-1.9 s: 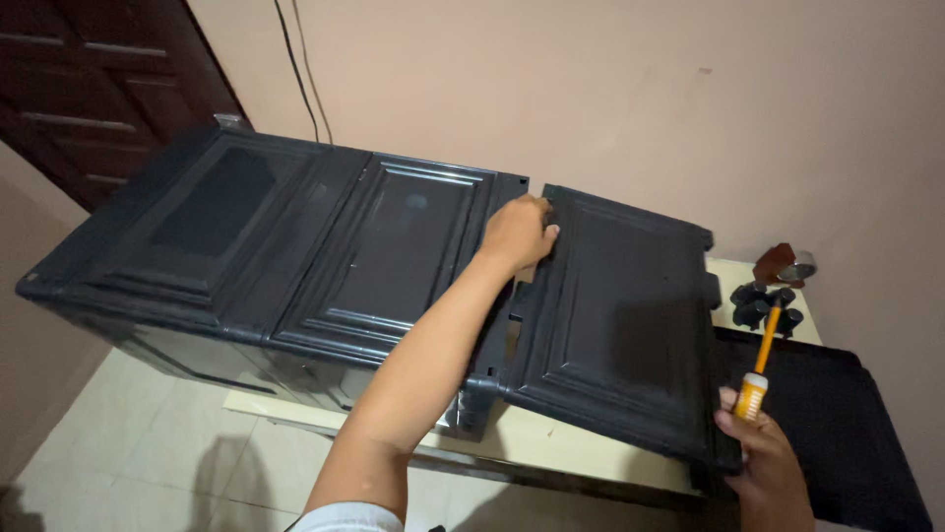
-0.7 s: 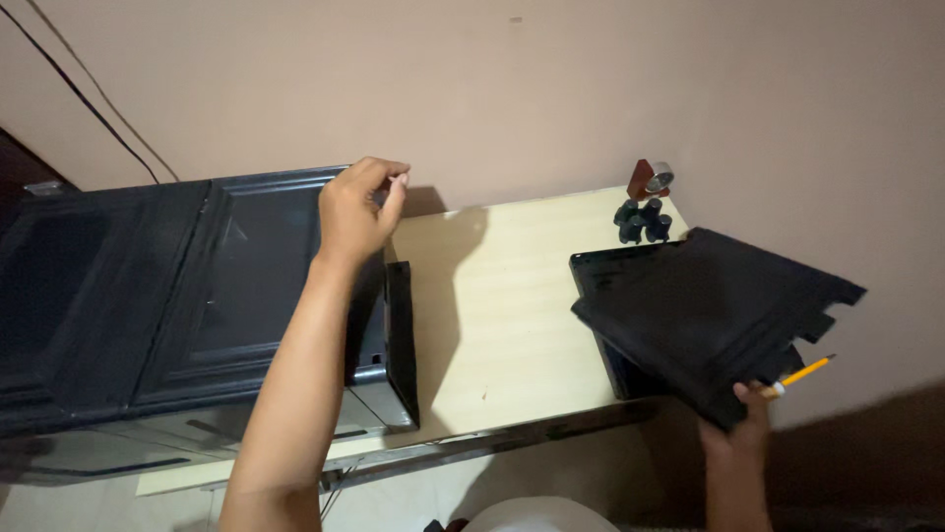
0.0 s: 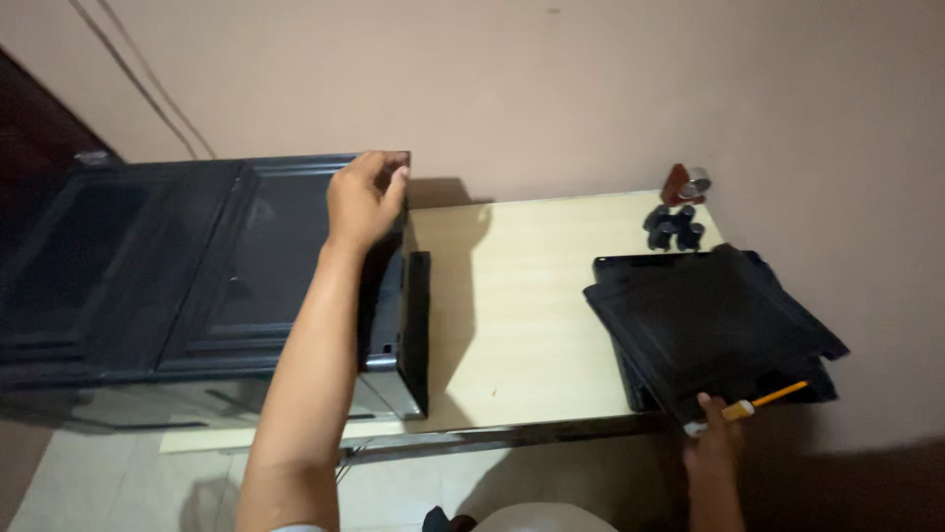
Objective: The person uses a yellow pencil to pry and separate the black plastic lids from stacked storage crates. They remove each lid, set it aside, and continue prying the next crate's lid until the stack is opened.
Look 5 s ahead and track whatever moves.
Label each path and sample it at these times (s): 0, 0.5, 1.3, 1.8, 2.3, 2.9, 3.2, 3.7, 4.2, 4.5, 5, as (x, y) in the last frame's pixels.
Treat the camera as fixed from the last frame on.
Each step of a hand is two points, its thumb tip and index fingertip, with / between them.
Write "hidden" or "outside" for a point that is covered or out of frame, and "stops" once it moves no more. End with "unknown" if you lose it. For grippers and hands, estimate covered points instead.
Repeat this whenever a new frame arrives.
black plastic panel: (712, 334) (705, 329) (643, 328) stops
yellow screwdriver: (749, 406) (733, 404) (626, 355) (509, 317) (489, 299) (474, 292) (453, 288) (446, 286) (458, 298) (446, 299) (454, 333)
left hand: (403, 169)/(401, 158) (403, 163)/(401, 152) (397, 274)/(384, 272) (410, 367)/(390, 350) (406, 364)/(385, 350) (406, 361)/(386, 347) (407, 361)/(387, 349) (423, 368)/(392, 353) stops
right hand: (702, 392)/(709, 387) (705, 399)/(713, 406) (625, 353)/(635, 329) (536, 331)/(517, 306) (514, 306)/(490, 289) (493, 286)/(483, 283) (469, 277)/(464, 279) (462, 272)/(469, 277) (481, 291)/(481, 294) (472, 289)/(482, 285) (491, 349)/(490, 333)

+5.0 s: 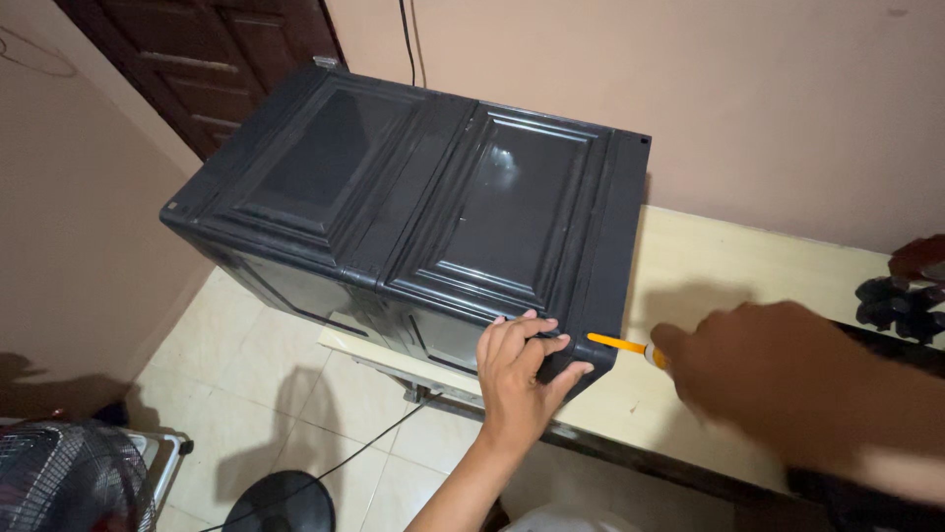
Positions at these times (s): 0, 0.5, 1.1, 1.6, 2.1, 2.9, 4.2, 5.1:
yellow screwdriver: (651, 353) (673, 386) (730, 406) (675, 318) (672, 313) (669, 311) (653, 163) (676, 147)
black plastic storage cabinet: (413, 222) (413, 222) (413, 222) (413, 222) (413, 222) (413, 222) (406, 232) (406, 196)
left hand: (588, 369)/(562, 345) (589, 368)/(562, 345) (590, 373)/(562, 348) (595, 374)/(565, 352) (588, 370)/(559, 342) (610, 282)/(580, 222) (334, 244)/(237, 259) (347, 248)/(278, 243)
right hand: (698, 390)/(693, 369) (711, 420)/(715, 404) (767, 450)/(759, 417) (702, 344)/(672, 343) (690, 336)/(671, 327) (678, 343)/(665, 337) (622, 172)/(630, 170) (646, 171)/(654, 166)

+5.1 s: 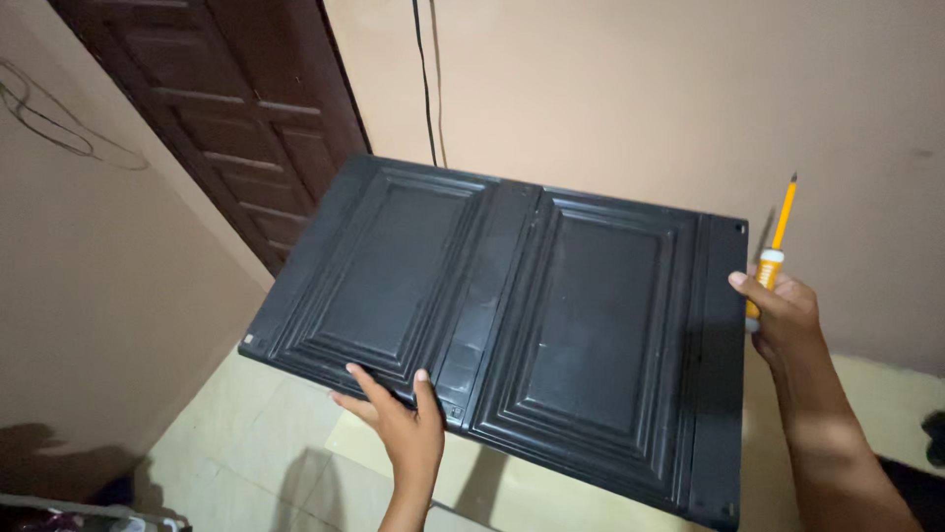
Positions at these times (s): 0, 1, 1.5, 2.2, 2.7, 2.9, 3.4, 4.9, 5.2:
yellow screwdriver: (771, 259) (822, 361) (820, 531) outside outside outside outside outside outside
black plastic storage cabinet: (495, 325) (489, 358) (497, 364) (484, 346) (470, 343) (464, 364) (475, 363) stops
white cabinet door with black handle: hidden (632, 240) (652, 301) (614, 337) (610, 343) (607, 368) (634, 415) (726, 190) (717, 134)
left hand: (424, 375)/(350, 369) (461, 423)/(371, 417) (482, 428)/(404, 403) (486, 443)/(416, 421) (502, 479)/(449, 448) outside outside/(600, 472) (741, 143)/(735, 64) (742, 146)/(742, 39)
right hand: (737, 282)/(743, 275) (762, 387)/(782, 376) outside outside outside outside outside outside outside

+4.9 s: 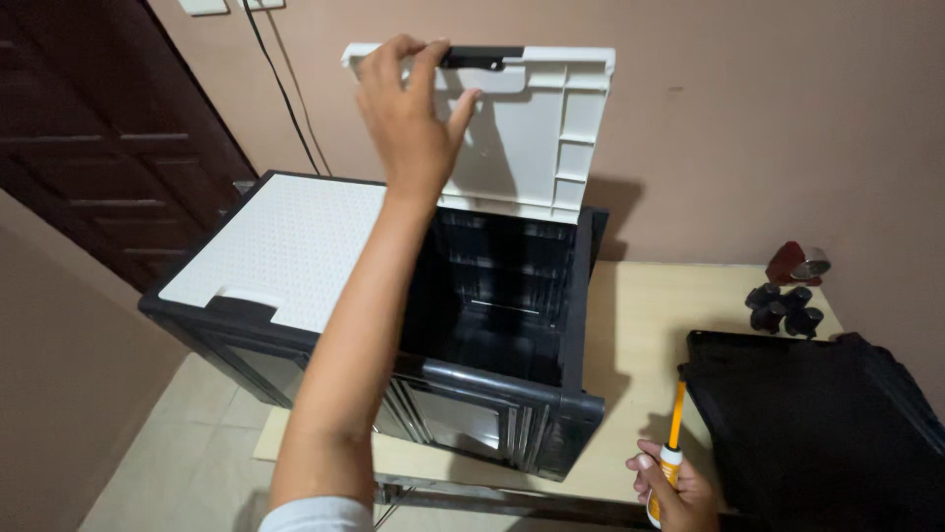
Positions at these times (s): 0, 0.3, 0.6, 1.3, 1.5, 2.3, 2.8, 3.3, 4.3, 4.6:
yellow screwdriver: (672, 452) (687, 464) (694, 474) (684, 501) (681, 507) (670, 493) (659, 478) (652, 461) (635, 531) outside
white cabinet door with black handle: (499, 136) (495, 104) (499, 88) (499, 120) (497, 129) stops
left hand: (480, 96)/(442, 43) (512, 110)/(469, 35) (533, 178)/(514, 109) (559, 225)/(548, 186) (583, 240)/(564, 218) (604, 240)/(579, 247) (608, 265)/(587, 264) (607, 277)/(581, 274) (579, 393)/(547, 406) (571, 392)/(548, 403)
right hand: (641, 459)/(639, 446) (655, 469)/(654, 457) (662, 480)/(661, 469) (655, 509)/(651, 496) (653, 516)/(647, 500) (643, 505)/(642, 493) (634, 491)/(632, 476) (625, 472)/(620, 454) outside/(609, 525) outside

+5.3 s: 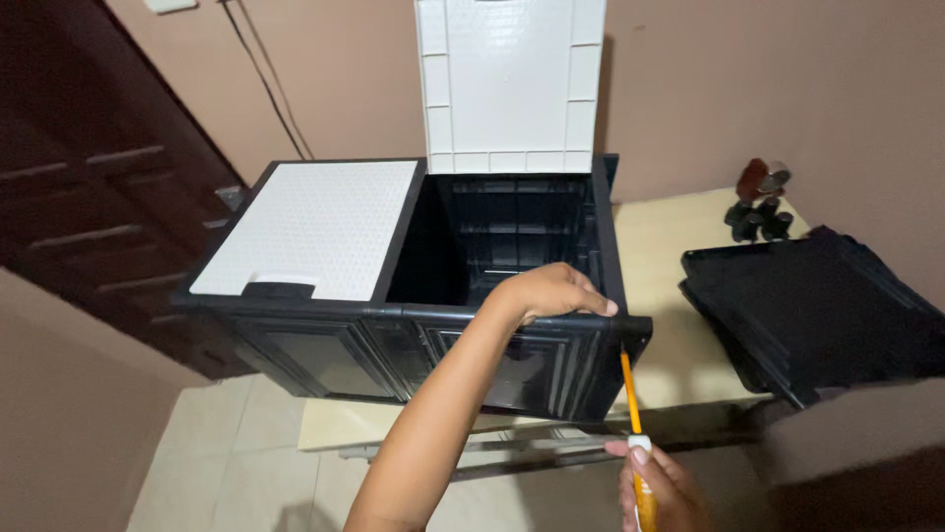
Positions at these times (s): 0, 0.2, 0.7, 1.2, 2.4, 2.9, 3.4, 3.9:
yellow screwdriver: (638, 439) (636, 430) (631, 427) (636, 425) (635, 423) (635, 419) (648, 420) (682, 428)
right hand: (633, 446)/(608, 449) (634, 437)/(606, 443) (633, 436)/(601, 439) (639, 429)/(604, 444) (632, 424)/(606, 444) (648, 426)/(610, 440) (658, 422)/(617, 437) (675, 432)/(648, 438)

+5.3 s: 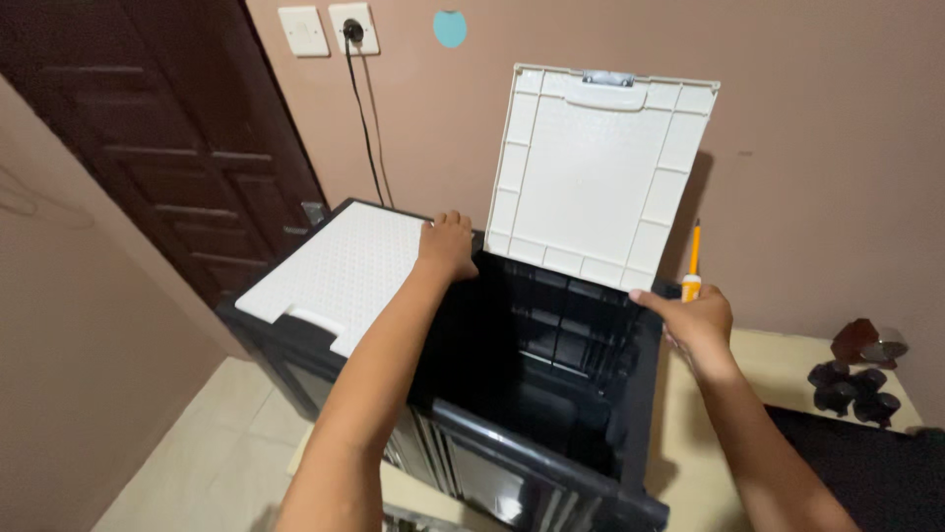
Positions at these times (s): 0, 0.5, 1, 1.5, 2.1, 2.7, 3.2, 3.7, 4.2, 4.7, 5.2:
yellow screwdriver: (692, 278) (695, 278) (693, 263) (708, 231) (707, 258) (705, 305) (719, 369) (666, 441) (671, 428) (670, 408) (705, 486)
black plastic storage cabinet: (443, 369) (435, 366) (437, 355) (465, 322) (464, 334) (457, 370) (433, 439) (418, 399) (442, 390) (438, 369) (438, 359)
white cabinet door with black handle: (591, 177) (594, 177) (597, 163) (584, 131) (585, 151) (546, 209) (465, 347) outside outside outside outside
left hand: (473, 270)/(464, 226) (481, 247)/(480, 238) (482, 243)/(480, 230) (478, 206)/(481, 200) (486, 235)/(470, 202) (511, 244)/(462, 239) (428, 329)/(451, 300) (463, 466)/(503, 459) (460, 490)/(493, 465) (462, 500)/(486, 466) outside/(433, 505)
right hand: (638, 292)/(679, 298) (649, 306)/(687, 314) (652, 294)/(688, 305) (661, 256)/(691, 262) (658, 279)/(689, 282) (638, 319)/(693, 309) (677, 362)/(677, 362) (626, 440)/(639, 442) (636, 434)/(647, 435) (638, 416)/(647, 417) (715, 526)/(710, 468)

